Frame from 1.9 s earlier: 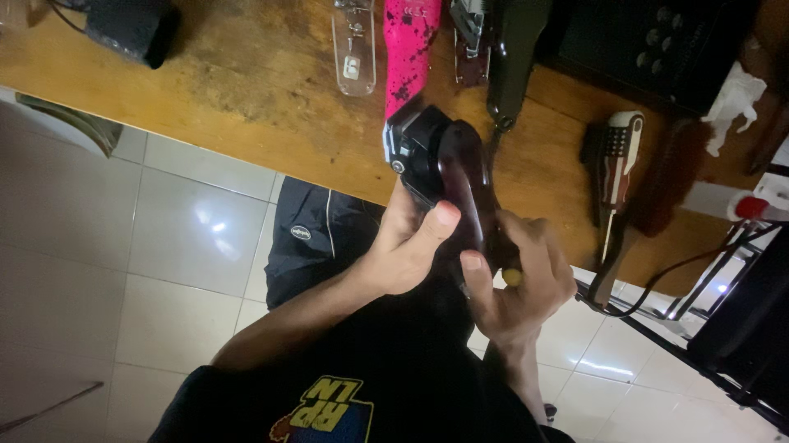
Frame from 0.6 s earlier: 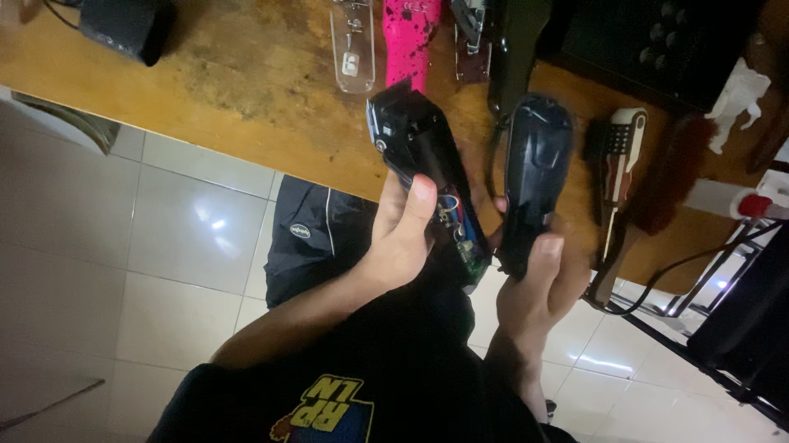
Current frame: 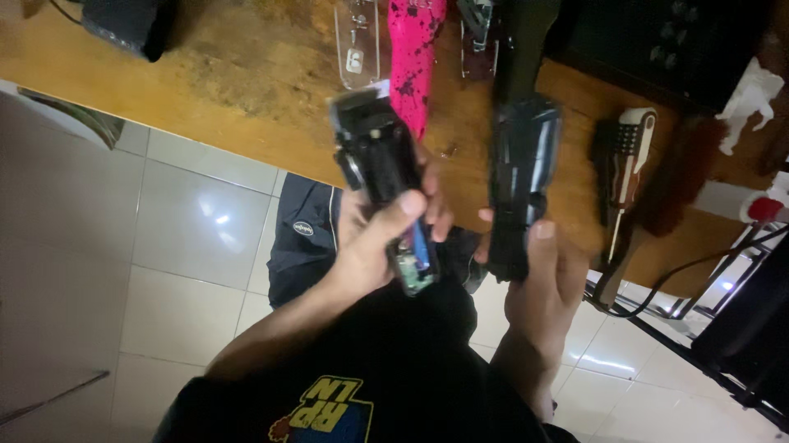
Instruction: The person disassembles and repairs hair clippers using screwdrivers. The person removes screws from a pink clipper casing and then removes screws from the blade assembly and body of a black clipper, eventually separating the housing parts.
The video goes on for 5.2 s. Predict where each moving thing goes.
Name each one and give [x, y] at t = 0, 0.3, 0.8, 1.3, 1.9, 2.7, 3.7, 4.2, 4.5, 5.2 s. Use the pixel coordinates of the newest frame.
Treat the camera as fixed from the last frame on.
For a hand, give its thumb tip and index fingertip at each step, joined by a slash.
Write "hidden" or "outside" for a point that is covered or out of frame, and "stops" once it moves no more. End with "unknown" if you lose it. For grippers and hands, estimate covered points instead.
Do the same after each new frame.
black hair clipper body: [390, 185] [326, 185] [272, 190] [276, 181] [273, 181] [267, 174] [270, 176] [267, 171] [264, 173] [256, 170]
dark clipper housing cover: [523, 185] [450, 187] [333, 150] [312, 131] stops
small yellow screwdriver: hidden hidden [413, 205] [475, 196] [456, 185] [406, 213] [481, 185] [432, 188] [414, 199] [567, 106]
left hand: [415, 204]/[425, 169] [348, 186]/[353, 159] [288, 180]/[290, 165] [295, 168]/[292, 153] [290, 165]/[291, 151] [290, 160]/[292, 146] [289, 164]/[286, 142] [288, 160]/[287, 142] [286, 162]/[289, 145] [265, 177]/[283, 148]
right hand: [547, 222]/[494, 219] [476, 209]/[464, 232] [374, 174]/[388, 164] [432, 165]/[449, 139] [438, 153]/[439, 147] [375, 172]/[369, 161] [446, 152]/[452, 143] [391, 159]/[393, 152] [367, 164]/[362, 151] [546, 105]/[569, 81]

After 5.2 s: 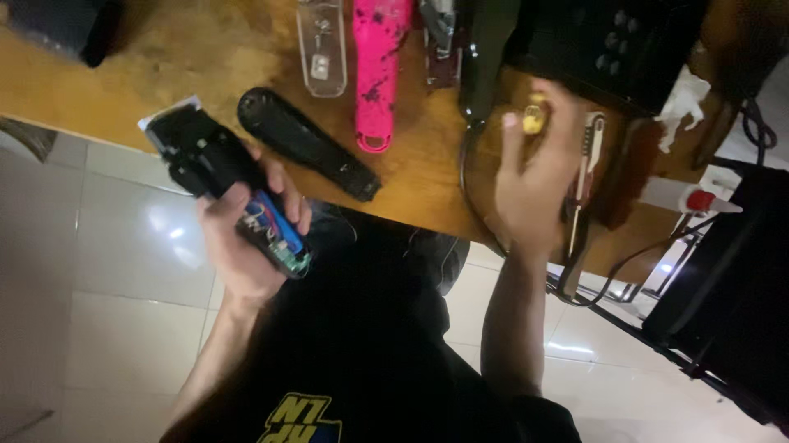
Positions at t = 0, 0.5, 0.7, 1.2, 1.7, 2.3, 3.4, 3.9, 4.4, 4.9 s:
black hair clipper body: [229, 187] [312, 211] [348, 221] [417, 235] [453, 251] [460, 258] [430, 256] [297, 239] [283, 226] [269, 232]
small yellow screwdriver: [534, 118] [501, 151] stops
large flag-pattern screwdriver: [587, 172] [583, 157] [592, 156] [607, 246] [620, 319] [616, 321] [603, 317] [492, 275] [461, 273] [458, 271]
left hand: [241, 195]/[257, 163] [237, 200]/[343, 171] [303, 213]/[373, 182] [434, 245]/[441, 180] [472, 257]/[481, 238] [486, 270]/[494, 258] [463, 267]/[466, 235] [336, 248]/[340, 165] [319, 238]/[315, 161] [304, 247]/[303, 159]
right hand: [516, 117]/[535, 95] [569, 151]/[590, 136] [580, 156]/[597, 142] [710, 301]/[715, 284] [709, 380]/[698, 380] [691, 382]/[669, 381] [674, 388]/[656, 353] [475, 313]/[510, 267] [440, 289]/[452, 262] [433, 289]/[446, 264]

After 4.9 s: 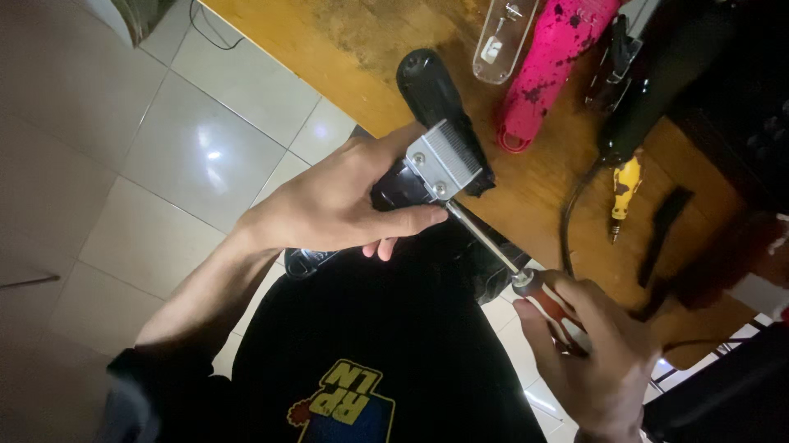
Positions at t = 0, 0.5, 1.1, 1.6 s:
large flag-pattern screwdriver: [536, 293] [525, 303] [512, 299] [521, 289]
left hand: [436, 216]/[456, 131] [433, 220]/[447, 160] [416, 218]/[436, 130] [426, 215]/[442, 134]
right hand: [522, 302]/[541, 282] [513, 310]/[545, 293] [501, 308]/[519, 283] [510, 297]/[539, 276]

